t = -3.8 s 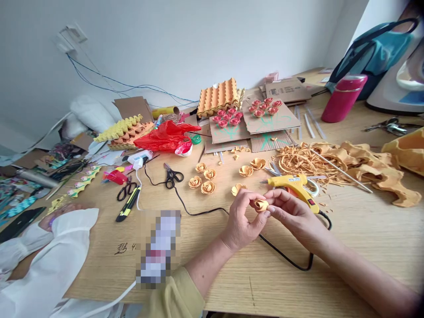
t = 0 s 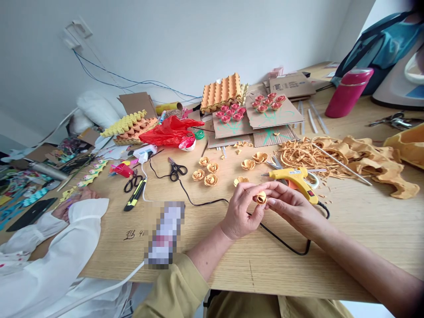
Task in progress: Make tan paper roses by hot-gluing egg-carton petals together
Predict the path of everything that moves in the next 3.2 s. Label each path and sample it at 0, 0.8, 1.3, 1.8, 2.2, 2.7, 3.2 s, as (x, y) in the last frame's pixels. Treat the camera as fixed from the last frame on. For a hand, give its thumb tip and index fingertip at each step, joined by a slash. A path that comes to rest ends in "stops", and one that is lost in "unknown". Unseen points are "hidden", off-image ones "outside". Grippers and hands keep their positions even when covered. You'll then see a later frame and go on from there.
small tan paper rosebud: (260, 198) (269, 201) (265, 197) (264, 195) (265, 196) (231, 177) hidden
left hand: (264, 204)/(268, 187) (272, 212)/(275, 191) (268, 206)/(264, 193) (263, 202)/(266, 191) (264, 202)/(266, 191) (233, 180)/(230, 173) (241, 185)/(240, 178)
right hand: (267, 199)/(262, 189) (272, 197)/(267, 198) (272, 196)/(264, 187) (271, 197)/(264, 186) (270, 197)/(263, 187) (288, 178)/(283, 176) (295, 176)/(296, 173)

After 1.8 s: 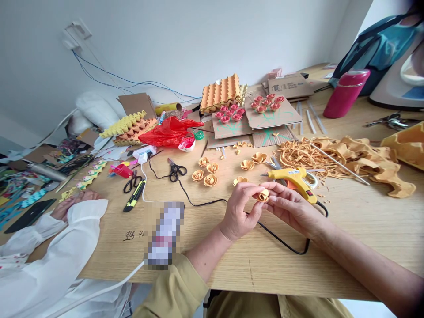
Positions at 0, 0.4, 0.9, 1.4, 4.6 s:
small tan paper rosebud: (263, 195) (264, 196) (231, 177) hidden hidden
yellow hot glue gun: (293, 178) (293, 178) (293, 178) (291, 178) (291, 159)
smaller tan petal cup: (240, 181) (240, 181) (240, 181) (241, 183) (253, 183)
larger tan petal cup: (239, 183) (239, 183) (239, 183) (241, 186) (252, 180)
left hand: (262, 202)/(265, 191) (263, 201)/(264, 191) (232, 180)/(229, 173) (240, 185)/(239, 178) (250, 190)/(252, 194)
right hand: (270, 197)/(263, 186) (269, 196)/(262, 187) (286, 177)/(282, 176) (294, 176)/(294, 173) (296, 176)/(291, 175)

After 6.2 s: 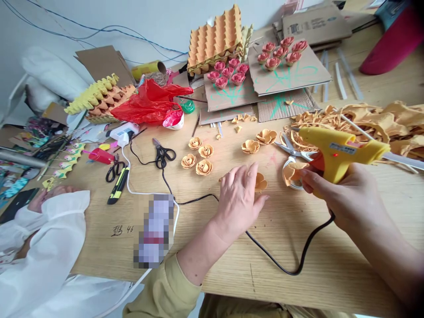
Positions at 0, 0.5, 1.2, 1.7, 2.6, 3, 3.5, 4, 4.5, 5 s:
yellow hot glue gun: (338, 150) (313, 161) (307, 163) (304, 164) (302, 166) (314, 162) (311, 163) (306, 166) (305, 166) (303, 166)
smaller tan petal cup: (293, 174) (277, 186) (275, 187) (276, 189) (272, 191) (263, 195) (263, 192) (268, 189) (271, 187) (266, 187)
larger tan petal cup: (259, 183) (264, 189) (273, 191) (275, 192) (271, 193) (262, 197) (262, 194) (267, 192) (269, 191) (265, 189)
left hand: (265, 195)/(258, 165) (273, 198)/(271, 167) (280, 205)/(277, 174) (278, 204)/(279, 176) (272, 195)/(277, 176) (267, 191)/(275, 187) (262, 186)/(270, 179) (276, 206)/(274, 177) (272, 201)/(270, 179) (263, 196)/(267, 177)
right hand: (298, 170)/(309, 170) (286, 181)/(292, 184) (284, 184)/(293, 188) (284, 185)/(296, 189) (281, 184)/(294, 188) (292, 173)/(293, 178) (293, 176)/(290, 177) (279, 185)/(283, 181) stops

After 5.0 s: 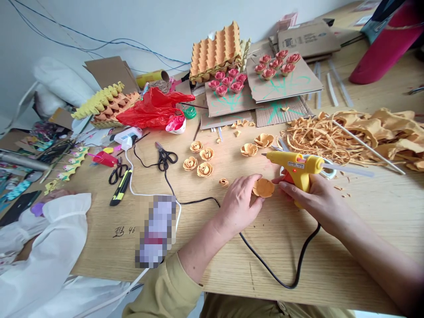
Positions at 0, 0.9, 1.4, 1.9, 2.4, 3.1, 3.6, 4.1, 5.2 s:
yellow hot glue gun: (297, 167) (310, 165) (306, 183) (302, 185) (302, 186) (300, 187) (301, 186) (300, 187) (295, 190)
smaller tan petal cup: (264, 187) (251, 193) (239, 162) (240, 164) (240, 165) (241, 165) (241, 165) (240, 164) (237, 164)
left hand: (261, 196)/(264, 178) (259, 188)/(261, 191) (236, 169)/(234, 169) (238, 170)/(236, 171) (240, 171)/(236, 174) (240, 171)/(236, 176) (240, 171)/(237, 177) (240, 171)/(236, 176) (237, 169)/(231, 177)
right hand: (276, 182)/(281, 182) (290, 174)/(284, 179) (293, 196)/(280, 201) (290, 200)/(279, 203) (289, 198)/(282, 203) (286, 201)/(284, 207) (286, 200)/(284, 205) (284, 200)/(283, 206) (280, 204)/(279, 209)

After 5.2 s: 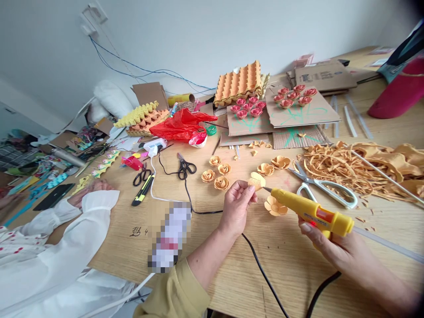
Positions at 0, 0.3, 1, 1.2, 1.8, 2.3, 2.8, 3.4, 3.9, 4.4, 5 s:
yellow hot glue gun: (313, 214) (313, 214) (314, 213) (315, 213) (317, 213) (320, 212) (322, 211) stops
left hand: (257, 186)/(250, 192) (257, 186)/(249, 192) (255, 186)/(253, 190) (255, 186)/(254, 189) (254, 186)/(254, 188) (255, 187)/(254, 189) (255, 187)/(254, 189) (257, 187)/(253, 188) (257, 187)/(255, 190) stops
right hand: (298, 225)/(296, 231) (298, 226)/(296, 231) (299, 227)/(295, 227) (299, 224)/(297, 229) (301, 224)/(299, 230) (302, 224)/(301, 234) (304, 223)/(305, 234) (305, 221)/(305, 228) (306, 222)/(304, 229) (305, 224)/(308, 235) (305, 225)/(309, 239)

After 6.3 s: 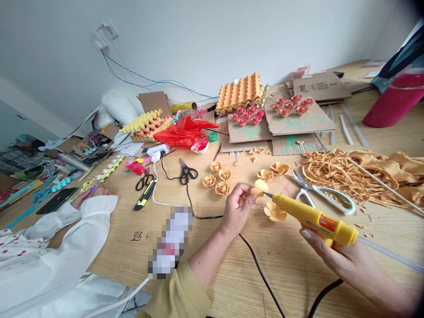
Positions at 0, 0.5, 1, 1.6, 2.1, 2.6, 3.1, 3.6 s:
yellow hot glue gun: (317, 222) (321, 218) (319, 219) (318, 220) (318, 218) (319, 217) (330, 199) (332, 197)
smaller tan petal cup: (260, 187) (259, 187) (260, 188) (260, 188) (260, 188) (260, 188) (260, 188) (237, 174)
left hand: (258, 194)/(256, 196) (258, 194)/(256, 196) (258, 194)/(255, 197) (259, 195)/(255, 198) (259, 195)/(254, 198) (260, 195)/(255, 198) (256, 194)/(254, 194) (234, 181)/(232, 181)
right hand: (299, 232)/(298, 236) (302, 229)/(302, 236) (300, 230)/(300, 235) (300, 229)/(301, 237) (300, 229)/(302, 239) (300, 226)/(307, 240) (322, 199)/(308, 209) (315, 203)/(320, 213)

